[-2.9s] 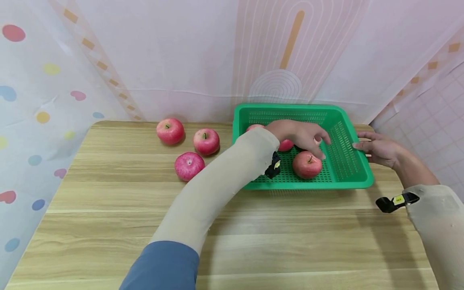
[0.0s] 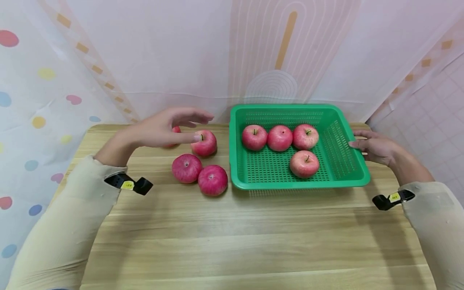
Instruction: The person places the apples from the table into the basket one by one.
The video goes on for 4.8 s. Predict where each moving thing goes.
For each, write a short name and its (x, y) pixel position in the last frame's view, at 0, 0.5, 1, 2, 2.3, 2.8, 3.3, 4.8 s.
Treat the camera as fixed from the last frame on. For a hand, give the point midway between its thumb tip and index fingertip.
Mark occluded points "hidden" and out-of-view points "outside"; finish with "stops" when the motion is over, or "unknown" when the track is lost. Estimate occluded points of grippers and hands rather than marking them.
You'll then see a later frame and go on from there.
streaked magenta apple: (187, 168) (187, 168) (187, 168) (187, 168) (187, 167) (187, 168) (187, 168) (177, 153)
left hand: (197, 129) (173, 139) (169, 153) (181, 163) (183, 164) (185, 164) (184, 166) (175, 149)

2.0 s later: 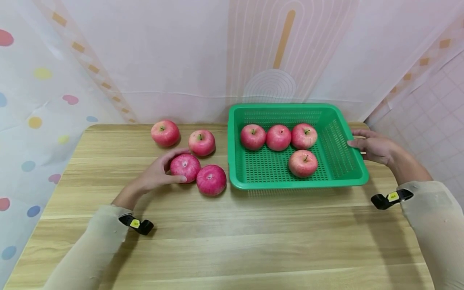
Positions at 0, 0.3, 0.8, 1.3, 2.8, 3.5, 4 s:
streaked magenta apple: (186, 168) (185, 167) (185, 168) (185, 168) (175, 153) (179, 138) (189, 130)
left hand: (179, 163) (181, 164) (183, 164) (182, 166) (173, 150) (178, 136) (187, 127)

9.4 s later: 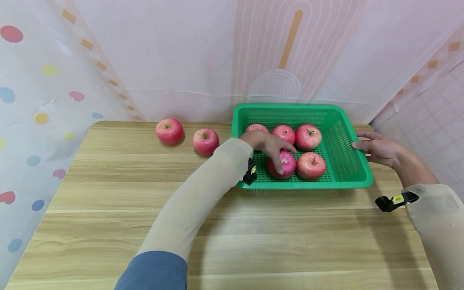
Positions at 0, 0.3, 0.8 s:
left hand: (279, 163) (280, 159) (283, 151)

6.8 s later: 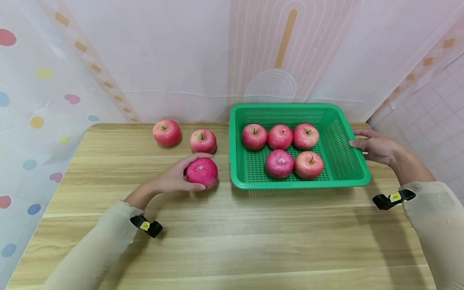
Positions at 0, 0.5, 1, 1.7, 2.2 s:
dark magenta apple: (202, 173) (197, 162) (199, 151) (214, 135) (229, 126)
left hand: (199, 172) (194, 159) (196, 150) (212, 137) (226, 129)

